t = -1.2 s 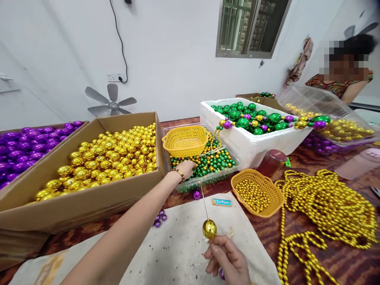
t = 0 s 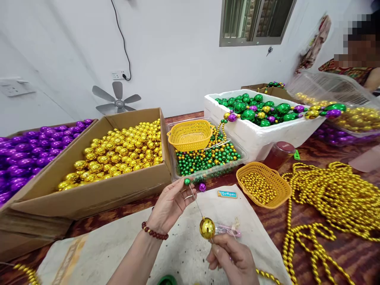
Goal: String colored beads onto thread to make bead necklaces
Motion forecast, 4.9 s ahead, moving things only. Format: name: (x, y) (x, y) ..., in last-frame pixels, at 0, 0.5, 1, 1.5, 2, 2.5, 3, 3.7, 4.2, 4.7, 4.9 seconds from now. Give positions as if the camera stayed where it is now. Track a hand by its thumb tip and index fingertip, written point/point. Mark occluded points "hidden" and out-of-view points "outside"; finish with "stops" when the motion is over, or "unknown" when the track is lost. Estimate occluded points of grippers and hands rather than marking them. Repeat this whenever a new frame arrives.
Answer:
large gold bead: (207, 228) (210, 222) (220, 217) (211, 225) (204, 237) (202, 237) (200, 236) (198, 227) (200, 236) (213, 228) (213, 228)
small green bead: (187, 182) (199, 196) (216, 202) (206, 209) (196, 220) (194, 220) (193, 221) (192, 212) (195, 222) (210, 218) (208, 216)
large purple bead: (202, 187) (202, 187) (197, 188) (190, 190) (178, 185) (177, 187) (175, 188) (187, 200) (190, 210) (206, 207) (204, 204)
long needle with thread: (198, 206) (202, 206) (213, 194) (201, 199) (190, 209) (189, 210) (188, 210) (191, 208) (197, 201) (203, 196) (200, 192)
left hand: (185, 181)/(193, 179) (192, 186)/(200, 189) (203, 190)/(210, 187) (187, 189)/(191, 180) (174, 181)/(181, 177) (173, 182)/(180, 180) (171, 183)/(178, 183) (181, 196)/(187, 188) (184, 206)/(190, 197) (199, 167)/(198, 164) (200, 166)/(200, 163)
right hand: (215, 244)/(210, 252) (217, 236)/(212, 242) (226, 231)/(221, 235) (218, 239)/(213, 246) (212, 252)/(209, 263) (211, 251)/(206, 262) (209, 251)/(205, 262) (204, 242)/(199, 247) (205, 243)/(202, 249) (217, 236)/(212, 242) (217, 235)/(213, 242)

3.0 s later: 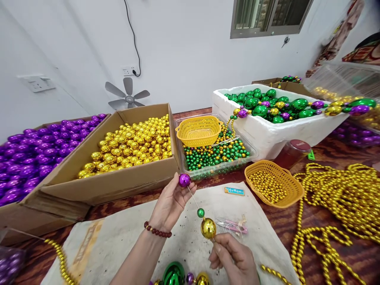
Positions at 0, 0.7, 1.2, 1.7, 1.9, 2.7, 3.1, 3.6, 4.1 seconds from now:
large gold bead: (208, 228) (205, 219) (207, 227) (219, 222) (219, 221) (219, 224) (219, 226) (217, 226) (215, 225)
small green bead: (201, 213) (200, 204) (203, 214) (216, 212) (214, 210) (211, 209) (212, 212) (209, 213) (208, 213)
large purple bead: (184, 180) (195, 193) (199, 202) (213, 201) (211, 199) (205, 198) (205, 200) (203, 202) (202, 202)
small gold bead: hidden hidden hidden hidden hidden (192, 177) (192, 180) (197, 185) (199, 191)
long needle with thread: (196, 203) (198, 200) (205, 195) (211, 190) (207, 186) (200, 187) (200, 190) (199, 193) (201, 195)
left hand: (180, 176)/(186, 176) (190, 188)/(195, 181) (193, 198)/(198, 190) (207, 162)/(205, 160) (208, 161)/(207, 158) (191, 174)/(197, 173) (191, 174)/(199, 173) (195, 181)/(196, 178) (199, 185)/(199, 186)
right hand: (217, 242)/(212, 252) (212, 233)/(206, 238) (212, 234)/(209, 240) (224, 229)/(219, 235) (224, 228)/(220, 235) (227, 232)/(223, 242) (228, 234)/(225, 245) (225, 233)/(222, 243) (221, 233)/(219, 241)

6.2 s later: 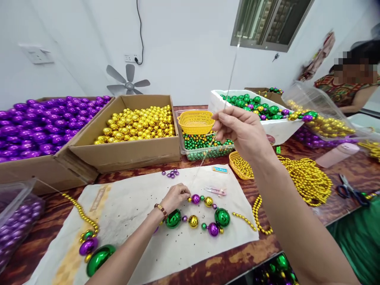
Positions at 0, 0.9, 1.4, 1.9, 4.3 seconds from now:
long needle with thread: (232, 75) (247, 77) hidden hidden hidden
left hand: (188, 194)/(191, 197) (185, 200)/(189, 198) (116, 167)/(120, 166) (187, 157)/(189, 155) unknown
right hand: (222, 113)/(217, 117) (251, 87)/(249, 85) unknown

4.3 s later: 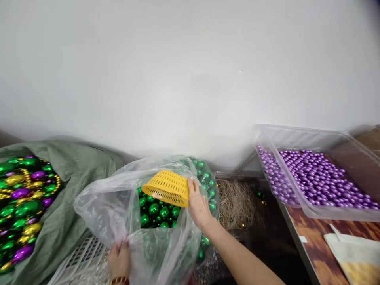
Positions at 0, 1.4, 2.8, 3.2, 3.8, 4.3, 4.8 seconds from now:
yellow plastic basket: (167, 188) (171, 205) (196, 197) outside hidden hidden hidden
clear plastic bag of green beads: (151, 214) (152, 201) (170, 182) hidden hidden hidden hidden
left hand: (127, 237)/(128, 239) (157, 228)/(153, 228) (176, 194)/(175, 175) unknown
right hand: (194, 200)/(189, 178) (182, 220)/(183, 221) (213, 228)/(201, 219) unknown

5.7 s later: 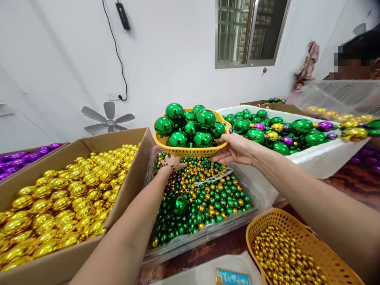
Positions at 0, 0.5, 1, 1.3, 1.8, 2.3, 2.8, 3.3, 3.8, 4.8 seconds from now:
yellow plastic basket: (191, 135) (188, 153) (174, 168) (176, 166) (177, 163) (176, 164) (178, 168) stops
large green bead: (180, 206) (180, 206) (180, 206) (180, 206) (184, 221) outside outside hidden hidden hidden
left hand: (184, 165)/(181, 160) (191, 187)/(189, 182) (171, 211)/(177, 204) (173, 210)/(179, 207) (192, 227)/(188, 206) outside/(135, 265) outside unknown
right hand: (218, 143)/(213, 146) (208, 156)/(206, 162) (192, 173)/(192, 177) (190, 175)/(190, 178) (187, 175)/(188, 177) (191, 168)/(194, 171) outside outside outside outside

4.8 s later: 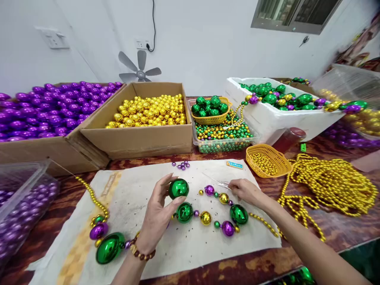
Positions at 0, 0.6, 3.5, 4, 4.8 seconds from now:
long needle with thread: (214, 179) (215, 162) (190, 185) (200, 160) (201, 164)
large green bead: (179, 189) (183, 182) (185, 170) (202, 175) (204, 180)
left hand: (182, 196)/(173, 175) (182, 190)/(176, 168) (183, 167)/(179, 153) (201, 135)/(206, 135) (192, 158)/(194, 159)
right hand: (234, 190)/(230, 191) (223, 174)/(222, 177) (192, 188)/(188, 192) (205, 181)/(201, 188) (209, 185)/(205, 192)

